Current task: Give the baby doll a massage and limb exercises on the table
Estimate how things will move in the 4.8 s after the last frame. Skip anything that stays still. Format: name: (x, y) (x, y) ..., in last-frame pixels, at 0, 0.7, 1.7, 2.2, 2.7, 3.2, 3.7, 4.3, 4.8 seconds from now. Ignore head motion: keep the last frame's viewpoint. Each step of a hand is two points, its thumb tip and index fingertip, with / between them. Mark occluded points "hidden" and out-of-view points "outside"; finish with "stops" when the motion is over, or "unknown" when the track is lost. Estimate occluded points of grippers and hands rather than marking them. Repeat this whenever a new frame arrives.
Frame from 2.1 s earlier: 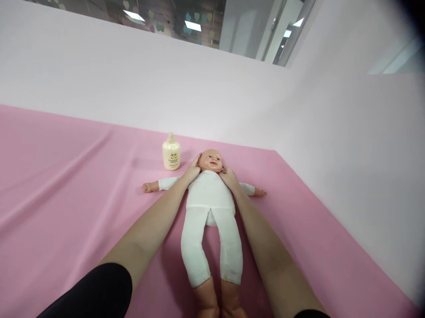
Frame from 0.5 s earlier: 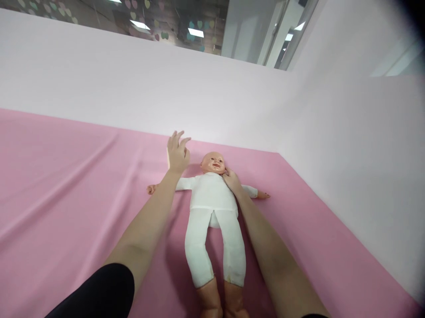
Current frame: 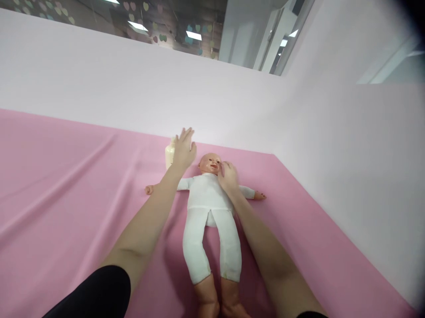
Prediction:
left hand: (194, 144)/(197, 131) (232, 192)/(234, 190) (218, 194)/(219, 182) (214, 210)/(220, 207) (211, 202)/(217, 206) (205, 191)/(209, 181) (200, 193)/(197, 183) (201, 198)/(204, 187) (189, 191)/(188, 184)
right hand: (220, 171)/(219, 163) (198, 204)/(192, 196) (219, 222)/(219, 203) (205, 205)/(199, 193) (212, 190)/(209, 182) (216, 199)/(219, 186) (215, 203)/(225, 192) (218, 195)/(217, 183) (236, 192)/(237, 185)

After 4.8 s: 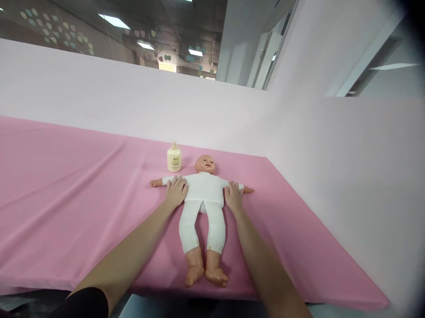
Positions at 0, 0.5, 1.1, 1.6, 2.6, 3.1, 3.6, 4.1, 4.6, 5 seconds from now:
left hand: (186, 185)/(186, 180) (173, 183)/(169, 175) (173, 183)/(169, 176) (177, 185)/(170, 176) (178, 186)/(172, 176) (180, 186)/(174, 177) (189, 186)/(188, 177) (200, 223)/(200, 199) (198, 189)/(200, 180) (195, 187)/(197, 179)
right hand: (227, 187)/(229, 182) (225, 188)/(229, 181) (225, 188)/(229, 181) (227, 188)/(229, 182) (226, 190)/(229, 182) (226, 190)/(229, 182) (223, 189)/(224, 183) (196, 232)/(194, 205) (205, 188)/(203, 180) (216, 184)/(216, 178)

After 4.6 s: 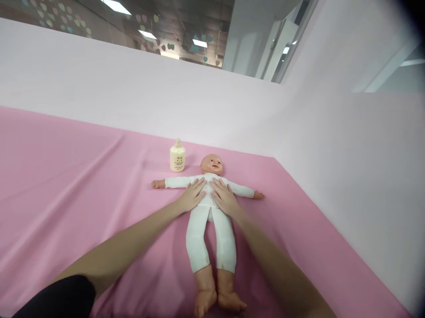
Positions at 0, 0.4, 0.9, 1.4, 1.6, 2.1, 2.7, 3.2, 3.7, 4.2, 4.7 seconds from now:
left hand: (205, 193)/(206, 182) (201, 191)/(203, 181) (201, 191)/(203, 181) (200, 190)/(203, 181) (201, 190)/(203, 181) (198, 186)/(198, 179) (174, 172)/(168, 164) unknown
right hand: (212, 193)/(209, 183) (223, 188)/(224, 180) (219, 190)/(221, 180) (191, 241)/(182, 224) (191, 240)/(182, 229) (234, 189)/(233, 183) (249, 187)/(263, 182) (254, 183)/(266, 184) (242, 182)/(256, 173) (234, 189)/(228, 177) unknown

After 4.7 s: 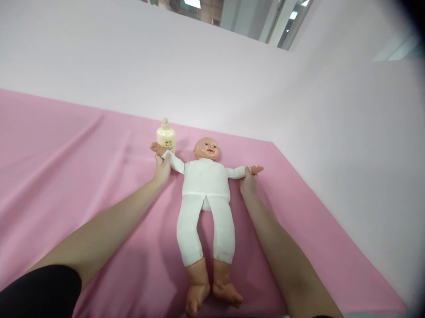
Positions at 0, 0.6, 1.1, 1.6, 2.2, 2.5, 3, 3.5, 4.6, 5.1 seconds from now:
left hand: (169, 153)/(164, 151) (177, 156)/(168, 141) (191, 168)/(193, 156) (166, 154)/(164, 153) (193, 171)/(199, 161) (187, 163)/(187, 151) (168, 153)/(164, 149) (195, 172)/(201, 163) (189, 164)/(193, 155) (181, 158)/(178, 148)

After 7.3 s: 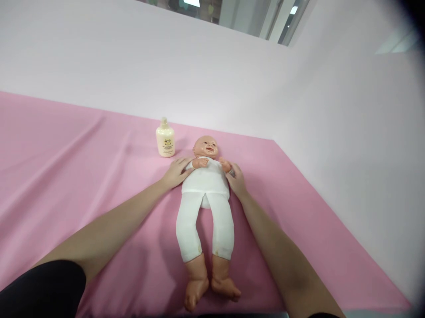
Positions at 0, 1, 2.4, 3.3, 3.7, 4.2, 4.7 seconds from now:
left hand: (194, 168)/(195, 158) (170, 151)/(172, 151) (162, 150)/(167, 148) (180, 155)/(179, 148) (173, 153)/(169, 148) (191, 168)/(197, 157) (177, 156)/(171, 147)
right hand: (228, 172)/(227, 159) (244, 167)/(253, 156) (246, 164)/(255, 154) (238, 164)/(242, 153) (244, 166)/(250, 156) (223, 171)/(220, 162) (239, 165)/(244, 156)

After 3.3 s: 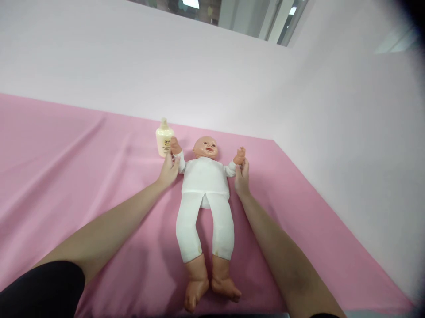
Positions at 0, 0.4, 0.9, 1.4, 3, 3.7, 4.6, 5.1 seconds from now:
left hand: (180, 156)/(178, 149) (173, 154)/(169, 149) (190, 168)/(197, 158) (176, 157)/(170, 148) (173, 155)/(168, 148) (189, 165)/(191, 154) (179, 156)/(179, 147) (184, 160)/(182, 150)
right hand: (238, 164)/(242, 153) (244, 166)/(249, 156) (223, 171)/(220, 163) (238, 166)/(244, 156) unknown

